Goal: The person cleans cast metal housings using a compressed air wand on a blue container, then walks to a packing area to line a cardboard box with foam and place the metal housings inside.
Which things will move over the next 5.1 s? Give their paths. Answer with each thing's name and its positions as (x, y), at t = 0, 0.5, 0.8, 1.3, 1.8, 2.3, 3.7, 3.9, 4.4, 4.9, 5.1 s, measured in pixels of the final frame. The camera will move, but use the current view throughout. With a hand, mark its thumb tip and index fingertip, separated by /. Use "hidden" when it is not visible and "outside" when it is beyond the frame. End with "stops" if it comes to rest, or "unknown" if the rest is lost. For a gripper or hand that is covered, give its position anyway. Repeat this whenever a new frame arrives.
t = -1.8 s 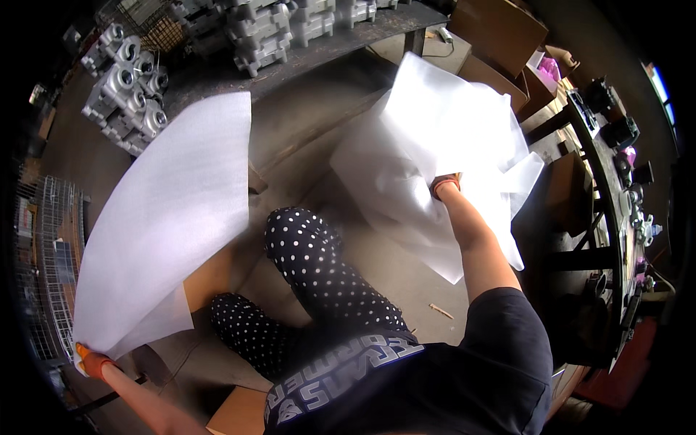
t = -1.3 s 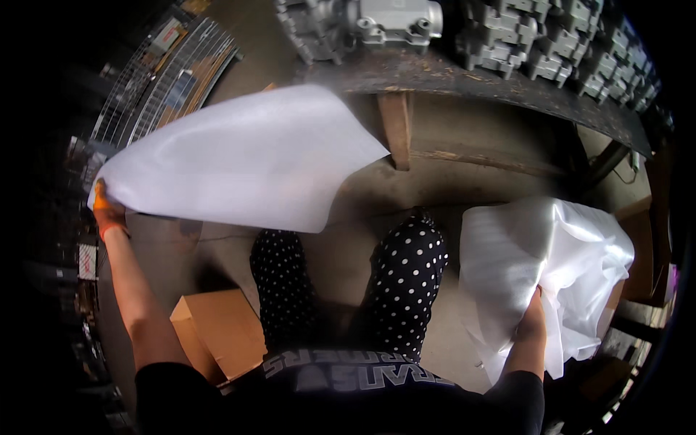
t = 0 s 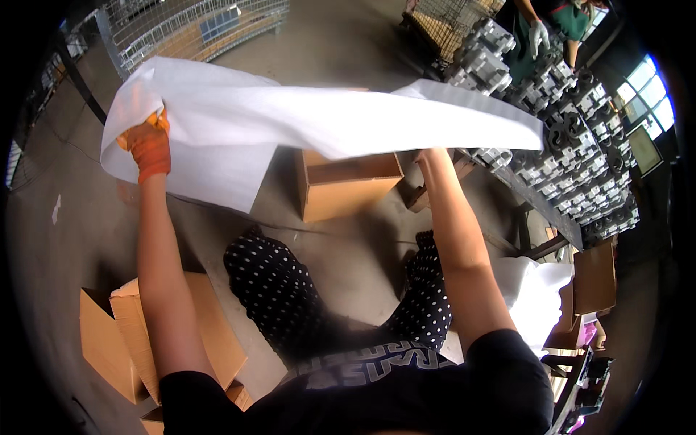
white foam sheet: (304, 120) (344, 172) (336, 184) (341, 202) (336, 213) (300, 137) (301, 184) (285, 191) (280, 204) (276, 212) (277, 214)
left hand: (164, 113)/(156, 120) (296, 157)/(295, 161) (292, 180)/(289, 184) (279, 204)/(278, 200) (286, 235)/(282, 235) (223, 157)/(227, 168) (313, 179)/(315, 167) (317, 190)/(317, 177) stops
right hand: (404, 111)/(407, 98) (392, 178)/(393, 169) (395, 191)/(395, 180) (411, 214)/(408, 205) (408, 222)/(412, 218) (411, 173)/(410, 171) (357, 200)/(341, 178) (350, 205)/(340, 180) (355, 182)/(356, 184) (356, 237)/(359, 237) (358, 233)/(362, 233)

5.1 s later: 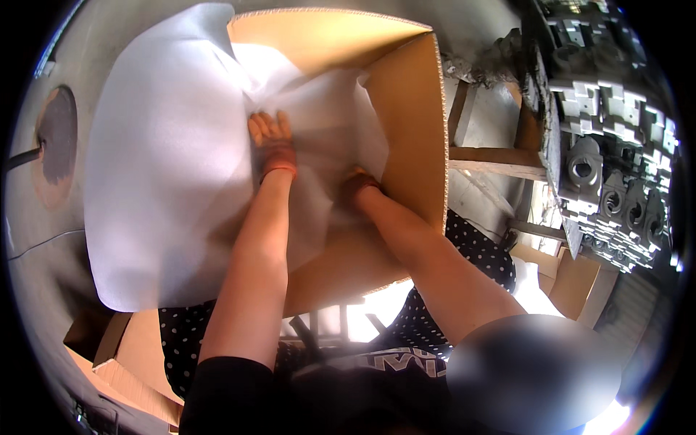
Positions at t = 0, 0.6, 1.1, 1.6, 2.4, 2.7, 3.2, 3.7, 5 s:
white foam sheet: (223, 169) (273, 238) stops
cast metal housing: (584, 174) (584, 174) (584, 174) (584, 174) (602, 273) (606, 359) (528, 314) (318, 160) (499, 303)
left hand: (283, 133)/(281, 110) (402, 66)/(407, 35) (522, 291)/(530, 280) (552, 196)/(591, 156) (572, 281)/(626, 265) unknown
right hand: (342, 188)/(346, 183) (515, 209)/(529, 187) (615, 370)/(627, 358) (557, 207)/(584, 192) (580, 291)/(605, 253) (593, 363)/(617, 324) (545, 303)/(575, 248) (365, 158)/(329, 125) (542, 306)/(545, 203)

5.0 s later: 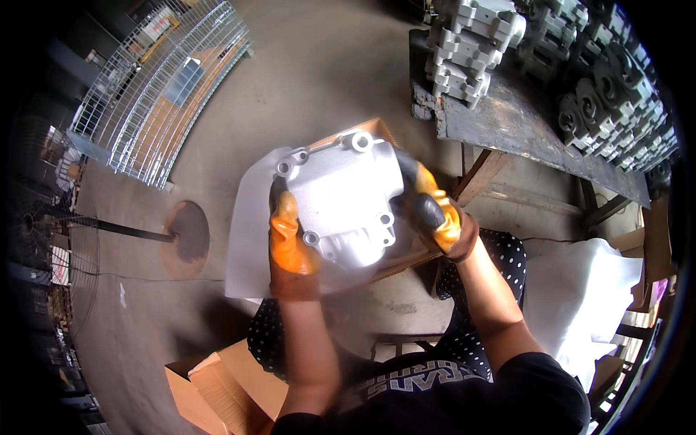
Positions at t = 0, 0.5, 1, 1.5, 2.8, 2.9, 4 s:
cast metal housing: (343, 199) (376, 220) (347, 232) (344, 203) (350, 211) (347, 210) (343, 203)
left hand: (280, 199)/(294, 172) (313, 215)/(343, 175) (292, 189)/(339, 185) (289, 221)/(254, 202) (324, 239)/(306, 218) (323, 238)/(304, 217) (326, 216)/(321, 198)
right hand: (412, 204)/(395, 162) (435, 213)/(414, 202) (387, 218)/(355, 176) (349, 200)/(330, 199) (352, 201)/(364, 191) (349, 203)/(360, 190) (418, 180)/(415, 168)

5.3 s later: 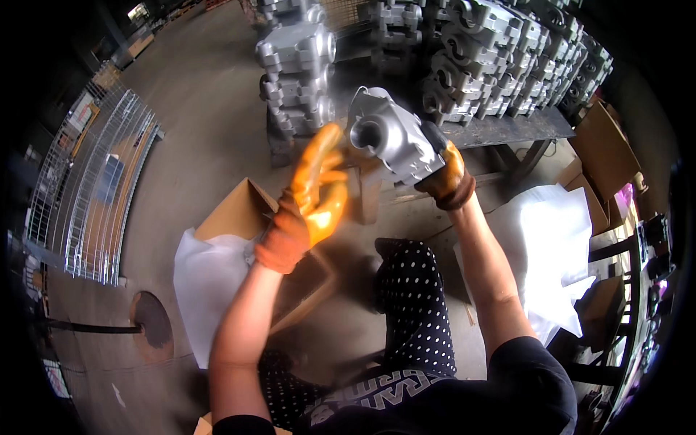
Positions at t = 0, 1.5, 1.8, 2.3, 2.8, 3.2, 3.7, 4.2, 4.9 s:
cast metal housing: (254, 259) (254, 259) (240, 256) (249, 256) (251, 256) (252, 253) (251, 251) (240, 254) (237, 258)
cast metal housing: (391, 136) (268, 241) (274, 233) (280, 232) (289, 230) (282, 230) (298, 230) hidden hidden
left hand: (345, 184)/(338, 131) (258, 254)/(259, 241) (270, 257)/(259, 250) (272, 267)/(274, 256) (275, 268)/(274, 258) (284, 268)/(275, 247) (282, 261)/(274, 244) (270, 264)/(254, 248) (253, 64)/(249, 51)
right hand: (405, 162)/(398, 134) (287, 256)/(279, 249) (286, 233)/(277, 232) (292, 234)/(288, 230) (297, 244)/(296, 238) (290, 238)/(290, 230) (318, 251)/(321, 241) (260, 228)/(262, 227) (347, 68)/(347, 52)

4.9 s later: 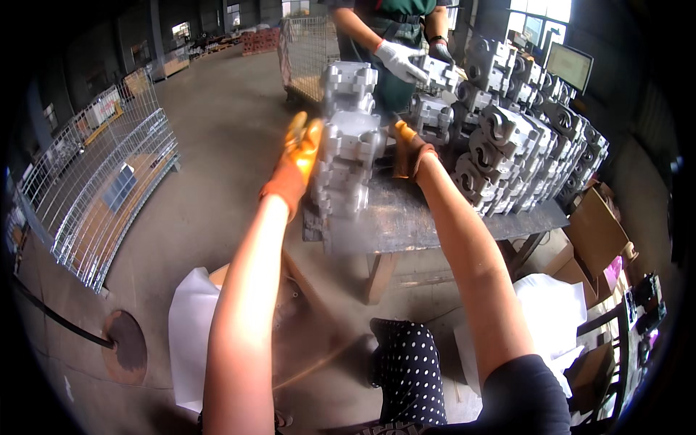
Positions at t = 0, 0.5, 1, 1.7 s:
cast metal housing: (352, 135) (360, 129) (357, 261) (278, 388)
left hand: (313, 138)/(308, 123) (321, 118)/(331, 114) (318, 277)/(355, 210) outside/(196, 381)
right hand: (386, 160)/(388, 144) (390, 132)/(382, 127) (415, 237)/(381, 234) (344, 397)/(320, 309)

